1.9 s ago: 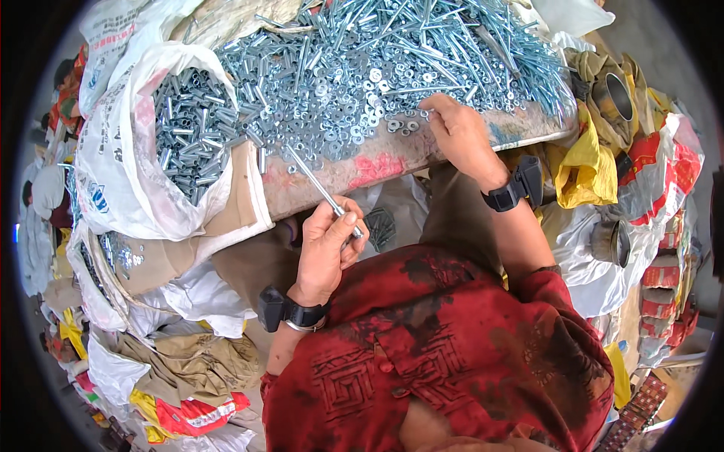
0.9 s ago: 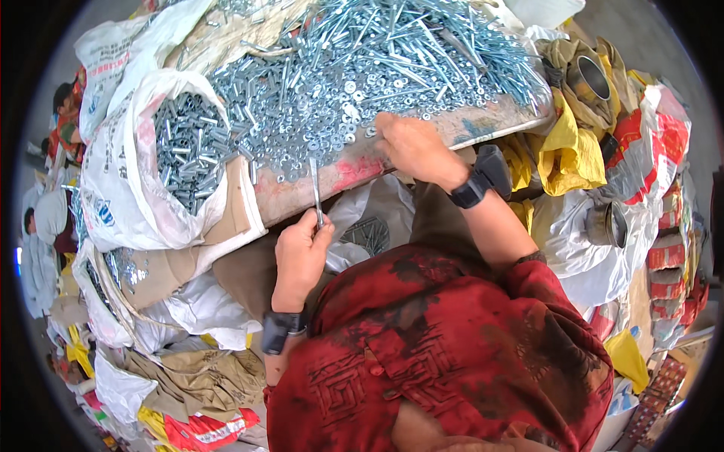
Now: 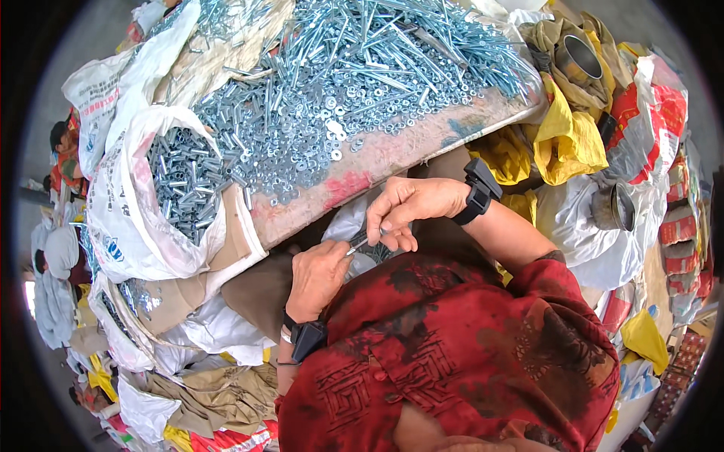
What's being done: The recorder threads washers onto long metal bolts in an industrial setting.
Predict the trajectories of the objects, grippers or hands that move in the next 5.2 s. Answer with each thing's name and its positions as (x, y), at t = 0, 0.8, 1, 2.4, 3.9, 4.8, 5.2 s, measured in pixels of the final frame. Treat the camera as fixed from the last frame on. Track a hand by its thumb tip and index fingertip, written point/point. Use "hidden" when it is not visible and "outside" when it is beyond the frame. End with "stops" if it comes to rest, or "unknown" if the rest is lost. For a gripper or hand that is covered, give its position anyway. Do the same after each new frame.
long metal bolt with sleeve: (360, 243) (332, 218) (345, 219) (333, 213) (327, 259) (344, 243) (336, 247)
left hand: (349, 256)/(343, 255) (349, 246)/(348, 247) (361, 251)/(359, 253) (345, 247)/(340, 250) (338, 289)/(329, 282) (350, 276)/(338, 279) (334, 267)/(326, 269)
right hand: (386, 231)/(378, 243) (369, 135)/(365, 124) (358, 181)/(353, 176) (327, 227)/(312, 234) (312, 253)/(322, 259) (325, 249)/(340, 250) (321, 258)/(350, 248)

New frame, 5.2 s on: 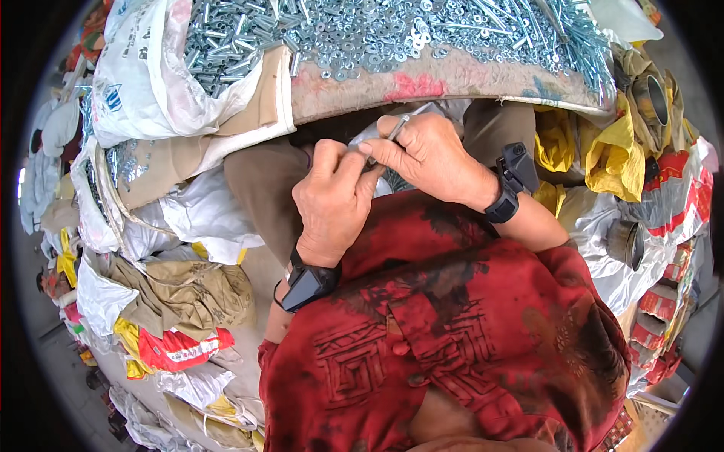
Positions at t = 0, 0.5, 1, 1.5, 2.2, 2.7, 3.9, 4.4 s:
long metal bolt with sleeve: (386, 142) (397, 173) (434, 135) (414, 145) (422, 139) (438, 144) hidden hidden
left hand: (372, 165)/(363, 164) (381, 195)/(384, 194) (262, 222)/(268, 226) (368, 365)/(370, 364) (347, 363)/(350, 361) (330, 356)/(334, 355) (388, 193)/(389, 188) (389, 172)/(387, 177)
right hand: (366, 147)/(400, 151) (395, 182)/(398, 183) (433, 138)/(443, 136) (415, 138)/(424, 139) (422, 138)/(434, 139) (437, 147)/(447, 142) (424, 154)/(425, 151) (424, 163)/(416, 158)

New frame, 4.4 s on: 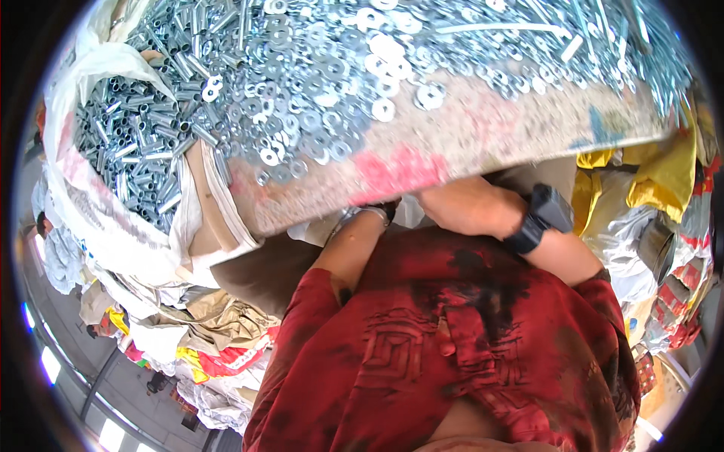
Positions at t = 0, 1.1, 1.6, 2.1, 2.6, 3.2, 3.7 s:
handful of metal sleeves: hidden hidden hidden hidden (341, 247) (366, 224) (357, 236)
white woven sack of assembled bolts: hidden hidden hidden (375, 204) (407, 235) (404, 168) (411, 226)
left hand: (397, 171)/(395, 174) (381, 157)/(377, 160) (377, 156)/(372, 159) (364, 170)/(358, 170) (350, 250)/(360, 239) (375, 221)/(384, 232) (372, 241)/(382, 228)
right hand: (430, 198)/(420, 188) (502, 242)/(493, 217) (516, 245)/(506, 218) (428, 186)/(428, 180) (519, 189)/(520, 184) (453, 125)/(454, 124) (542, 110)/(546, 100)

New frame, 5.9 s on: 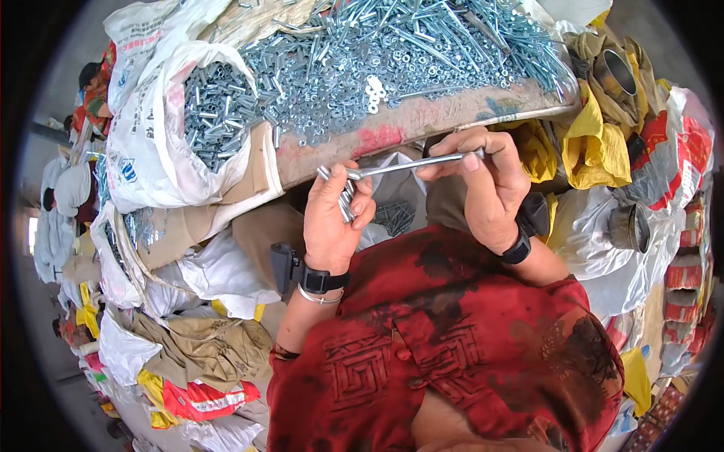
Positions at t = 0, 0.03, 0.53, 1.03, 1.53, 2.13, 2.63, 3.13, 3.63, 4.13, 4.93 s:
long metal bolt: (416, 164) (417, 164) (341, 162) (345, 159) (355, 163) (384, 168) (398, 171) (382, 161) (388, 160) (393, 158) (379, 166)
handful of metal sleeves: (343, 198) (346, 198) (345, 191) (348, 187) (356, 187) (376, 199) (386, 204) (377, 197) (382, 194) (385, 191) (370, 198)
left hand: (334, 168)/(353, 165) (337, 168)/(356, 166) (350, 167)/(365, 178) (360, 167)/(367, 177) (375, 182)/(377, 191) (393, 201)/(399, 192) (406, 214)/(412, 209) (396, 201)/(399, 194) (400, 200)/(405, 196) (401, 198)/(405, 193) (385, 198)/(381, 188)
right hand: (469, 157)/(462, 146) (466, 157)/(459, 146) (374, 191)/(385, 189) (424, 74)/(421, 68) (417, 101)/(417, 97) (420, 114)/(414, 107) (407, 127)/(401, 122) (422, 120)/(414, 104) (470, 85)/(475, 84) (424, 95)/(418, 93) (379, 175)/(368, 166)

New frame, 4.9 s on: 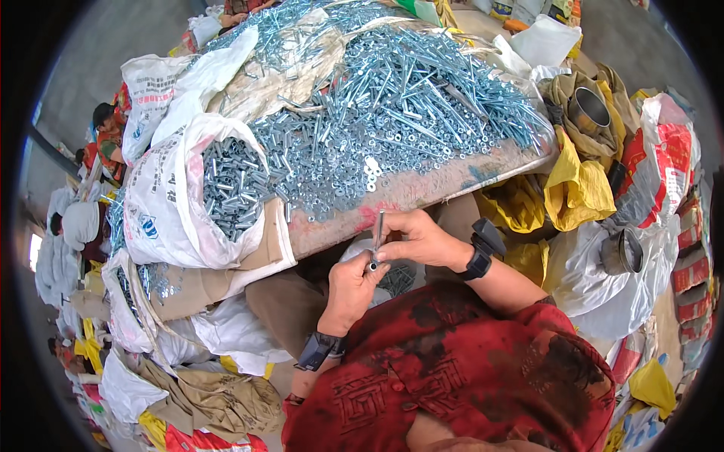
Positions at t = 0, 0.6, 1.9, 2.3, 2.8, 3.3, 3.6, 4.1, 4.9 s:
long metal bolt: (377, 240) (361, 224) hidden hidden hidden hidden hidden hidden hidden
long metal bolt: hidden hidden hidden (420, 178) (367, 262) (384, 275) (350, 249) (352, 239) (354, 237)
handful of metal sleeves: (371, 267) (354, 260) (355, 275) (345, 266) (328, 276) (347, 294) (338, 272) (366, 276) (363, 273)
left hand: (383, 267)/(380, 258) (375, 256)/(367, 262) (353, 252)/(364, 249) (344, 245)/(353, 243) (312, 248)/(327, 243) (345, 260)/(365, 267) (339, 244)/(351, 244) (366, 247)/(372, 256) (369, 248)/(374, 255)
right hand: (377, 248)/(368, 240) (390, 211)/(368, 219) (429, 157)/(432, 152) (406, 182)/(412, 173) (402, 270)/(402, 264) (421, 270)/(416, 265) (379, 254)/(375, 235) (425, 173)/(424, 167) (387, 185)/(391, 182)

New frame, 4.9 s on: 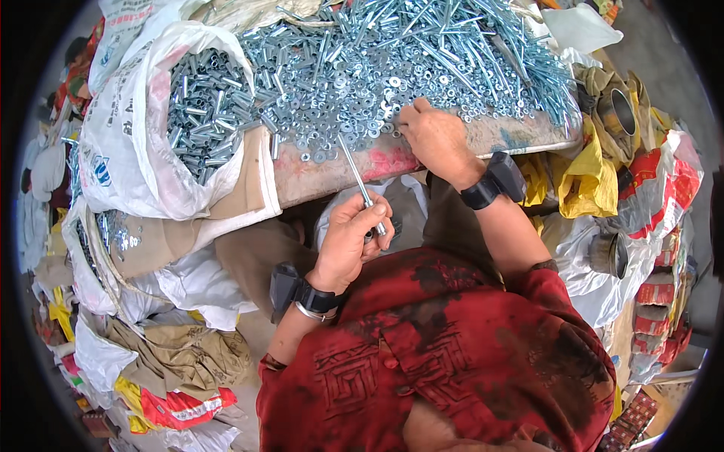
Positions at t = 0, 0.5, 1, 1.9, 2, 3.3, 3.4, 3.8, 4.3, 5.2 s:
long metal bolt: (362, 186) (343, 192) (348, 197) (364, 189) (385, 199) (389, 180) (392, 181) (409, 180) (424, 198) (356, 167)
handful of metal sleeves: (369, 233) (355, 239) (359, 244) hidden hidden hidden hidden hidden hidden hidden
left hand: (379, 204)/(384, 212) (363, 206)/(366, 214) (366, 211)/(371, 219) (358, 220)/(349, 218) (370, 226)/(357, 224) (403, 219)/(399, 222) (405, 221)/(402, 224) (413, 224)/(410, 229) (411, 237)/(397, 233) (364, 211)/(354, 228)
right hand: (404, 126)/(408, 124) (408, 121)/(411, 117) (396, 124)/(400, 119) (408, 167)/(408, 165) (419, 183)/(419, 180) (482, 107)/(490, 109) (476, 107)/(485, 108) (436, 146)/(428, 145) (450, 166)/(441, 162) (414, 163)/(381, 160)

